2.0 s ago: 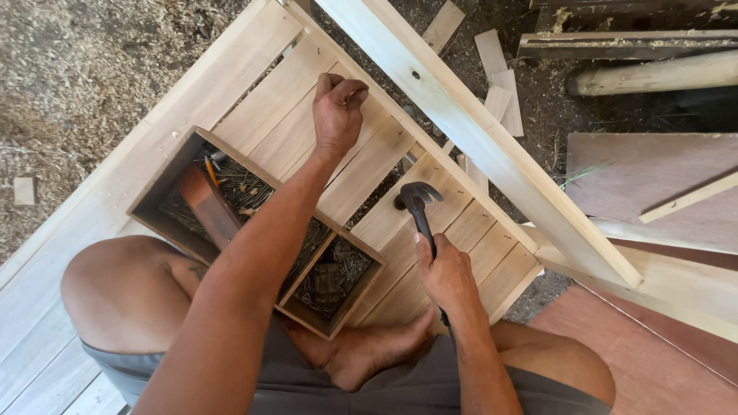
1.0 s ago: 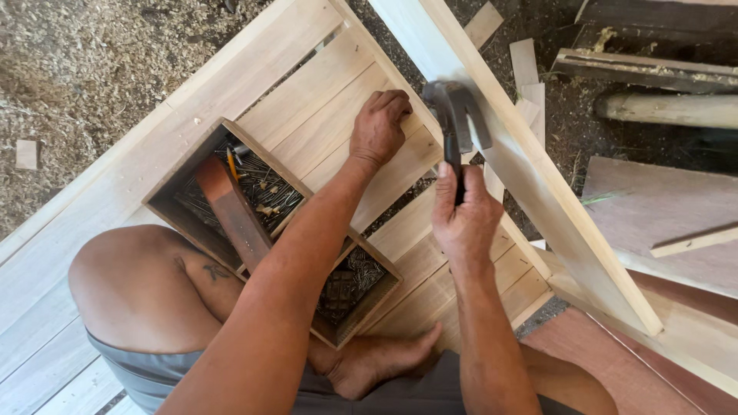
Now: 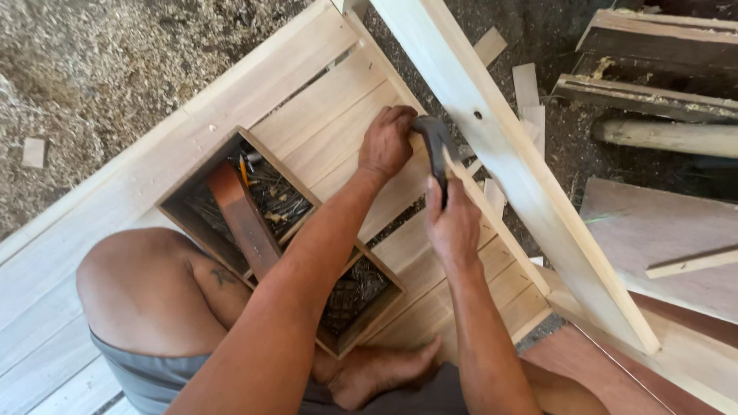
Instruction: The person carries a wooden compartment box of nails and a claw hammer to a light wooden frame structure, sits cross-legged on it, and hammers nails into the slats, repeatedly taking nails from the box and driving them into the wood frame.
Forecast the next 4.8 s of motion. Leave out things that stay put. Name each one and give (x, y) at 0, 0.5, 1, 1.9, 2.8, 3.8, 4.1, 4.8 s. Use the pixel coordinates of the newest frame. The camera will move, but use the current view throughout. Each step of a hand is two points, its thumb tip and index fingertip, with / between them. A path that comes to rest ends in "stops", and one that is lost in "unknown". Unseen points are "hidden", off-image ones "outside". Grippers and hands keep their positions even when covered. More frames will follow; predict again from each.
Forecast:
black claw hammer: (437, 159) (463, 232) (424, 239) (428, 246) (449, 132) (425, 133) (420, 129) (469, 294)
left hand: (411, 125)/(417, 119) (395, 137)/(405, 131) (366, 270)/(359, 266) (374, 188)/(382, 190) (390, 96)/(392, 92) (385, 100)/(392, 96) (386, 99)/(392, 96) (451, 251)/(457, 230)
right hand: (432, 181)/(439, 191) (458, 250)/(464, 257) (423, 257)/(435, 263) (427, 265)/(435, 274) (443, 162)/(440, 171) (419, 156)/(422, 164) (416, 148)/(423, 165) (457, 313)/(467, 315)

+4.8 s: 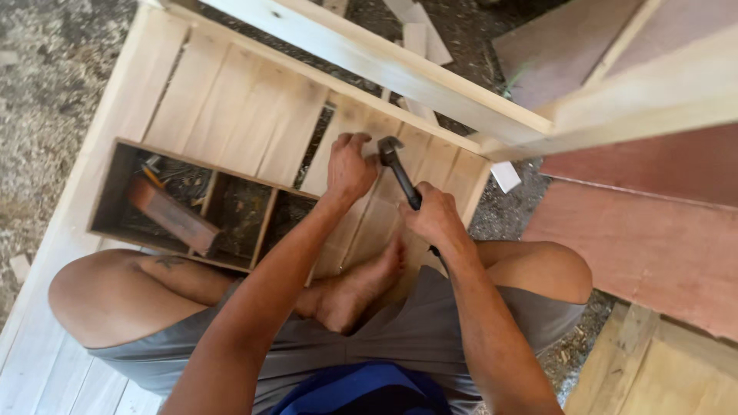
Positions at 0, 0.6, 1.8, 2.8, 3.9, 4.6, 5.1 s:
black claw hammer: (404, 181) (392, 169) (303, 175) (373, 176) (385, 173) (376, 171) (343, 171)
wooden compartment box of nails: (210, 212) (210, 212) (210, 212) (220, 227) (114, 412) (115, 395) (115, 395)
reddish-brown flat bar: (173, 216) (173, 216) (163, 216) (146, 190) hidden (51, 98) (134, 49)
left hand: (374, 155)/(369, 136) (313, 154)/(307, 145) (211, 218)/(197, 206) (231, 194)/(225, 176) (204, 262)/(199, 229) (83, 109)/(67, 84) (166, 55)/(157, 33)
right hand: (400, 201)/(415, 201) (397, 184)/(411, 194) (305, 208)/(320, 195) (362, 202)/(382, 203) (384, 189)/(387, 198) (371, 191)/(377, 197) (343, 194)/(348, 191)

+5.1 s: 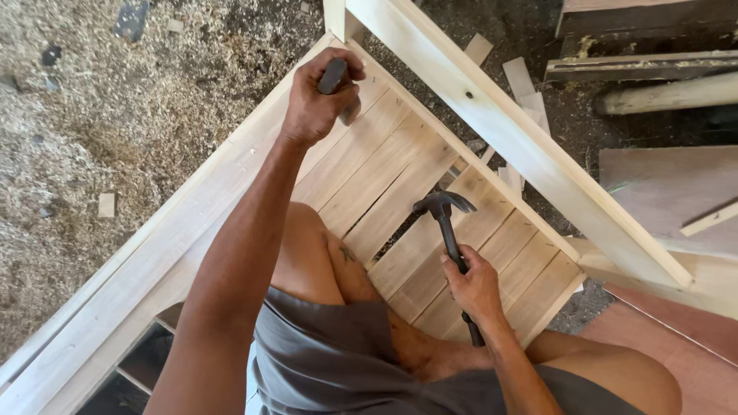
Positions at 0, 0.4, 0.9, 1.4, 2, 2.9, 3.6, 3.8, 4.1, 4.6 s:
black claw hammer: (449, 236) (438, 198) (464, 161) (446, 190) (426, 180) (424, 177) (417, 179) (416, 191) (402, 157) (420, 175)
reddish-brown flat bar: (338, 85) (357, 94) (401, 134) (390, 137) (396, 132) (387, 132) (388, 126) (385, 131) (389, 118) (396, 130)
left hand: (352, 93)/(357, 76) (368, 109)/(379, 99) (389, 139)/(410, 125) (430, 155)/(428, 147) (398, 143)/(401, 128) (393, 141)/(395, 123) (395, 139)/(398, 117) (399, 145)/(390, 131) (404, 122)/(392, 122) (404, 138)/(397, 118)
right hand: (444, 258)/(445, 255) (439, 218)/(431, 220) (455, 206)/(448, 207) (436, 225)/(439, 224) (422, 213)/(430, 192) (416, 203)/(427, 180) (415, 210)/(421, 196) (409, 215)/(417, 201) (398, 183)/(409, 184) (417, 207)/(425, 195)

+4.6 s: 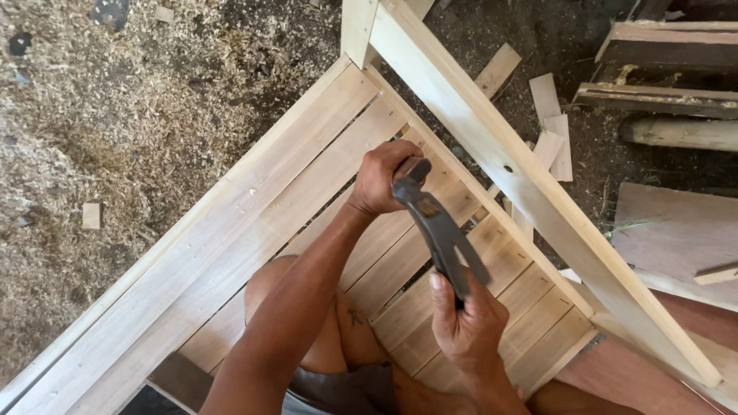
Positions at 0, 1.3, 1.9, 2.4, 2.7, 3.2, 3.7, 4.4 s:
black claw hammer: (443, 240) (443, 134) (418, 165) (428, 238) (433, 243) (463, 258) (482, 302) (522, 335)
reddish-brown flat bar: (415, 172) (411, 178) (370, 153) (353, 163) (360, 166) (374, 172) (378, 181) (450, 246)
left hand: (424, 181)/(418, 158) (420, 175)/(419, 160) (384, 158)/(393, 143) (366, 171)/(379, 162) (371, 176)/(384, 164) (393, 192)/(402, 176) (397, 195)/(402, 187) (461, 269)/(469, 249)
right hand: (437, 277)/(446, 263) (442, 161)/(438, 168) (428, 189)/(429, 199) (423, 258)/(425, 267) (428, 266)/(434, 276) (454, 279)/(445, 295) (469, 345)/(463, 341) (526, 377)/(500, 377)

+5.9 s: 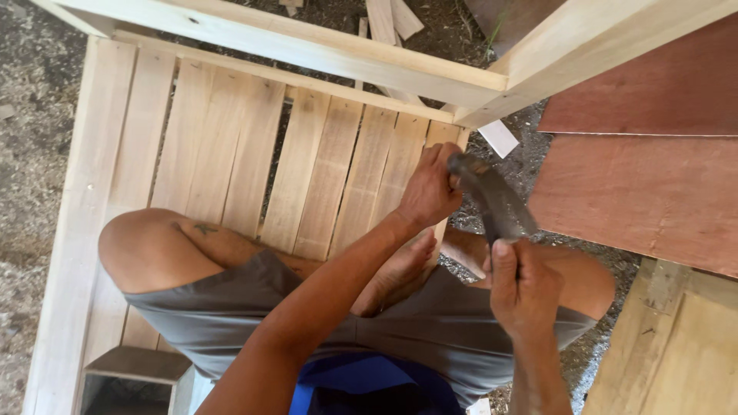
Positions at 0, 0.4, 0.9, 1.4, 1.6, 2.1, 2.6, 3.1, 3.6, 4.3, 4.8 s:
black claw hammer: (494, 210) (470, 228) (484, 166) (441, 141) (455, 147) (457, 140) (468, 165) (427, 223) (439, 214) (388, 128) (418, 129)
reddish-brown flat bar: (450, 167) (442, 178) (422, 180) (416, 178) (420, 179) (368, 176) (371, 154) (394, 163) (391, 171) (390, 180) (324, 151)
left hand: (454, 183)/(459, 157) (452, 190)/(447, 167) (429, 182)/(429, 162) (427, 179)/(427, 158) (428, 181)/(428, 162) (392, 174)/(390, 157) (387, 158)/(388, 143) (400, 169)/(401, 151) (400, 174)/(398, 153) (399, 174)/(396, 155) (344, 150)/(342, 139)
right hand: (500, 241)/(491, 256) (483, 263)/(478, 264) (495, 199)/(486, 213) (451, 162)/(447, 174) (453, 171)/(453, 175) (460, 169)/(454, 182) (471, 197)/(456, 206) (445, 239)/(442, 233) (449, 242)/(448, 230) (402, 146)/(406, 156) (428, 157)/(421, 178)

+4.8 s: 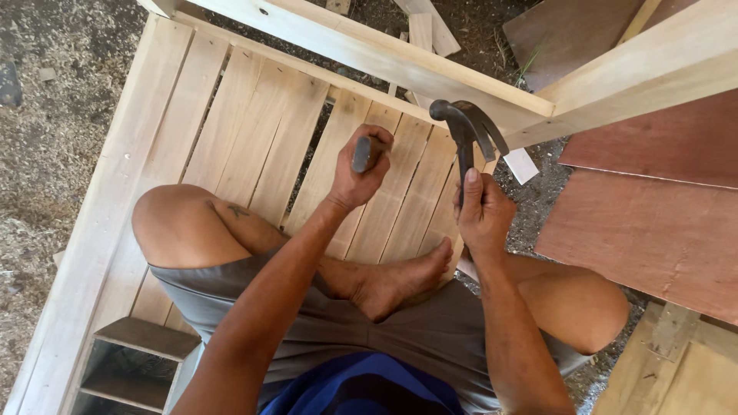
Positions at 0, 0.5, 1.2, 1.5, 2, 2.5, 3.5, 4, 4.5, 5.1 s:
black claw hammer: (465, 144) (430, 203) (429, 225) (416, 213) (521, 156) (473, 212) (455, 162) (518, 162) (441, 141) (412, 134)
reddish-brown flat bar: (366, 153) (388, 160) (392, 167) (395, 168) (386, 170) (392, 174) (386, 168) (380, 168) (377, 166) (340, 178)
left hand: (385, 155)/(386, 144) (395, 165)/(396, 145) (398, 171)/(400, 152) (400, 171)/(401, 155) (395, 172)/(396, 152) (399, 172)/(399, 151) (393, 168)/(394, 147) (389, 167)/(390, 150) (386, 166)/(388, 147) (361, 171)/(359, 154)
right hand: (472, 173)/(459, 192) (444, 219)/(448, 212) (444, 237)/(444, 229) (436, 232)/(436, 228) (503, 194)/(485, 188) (465, 228)/(455, 224) (459, 184)/(453, 194) (490, 188)/(474, 180) (442, 166)/(435, 159) (416, 150)/(422, 160)

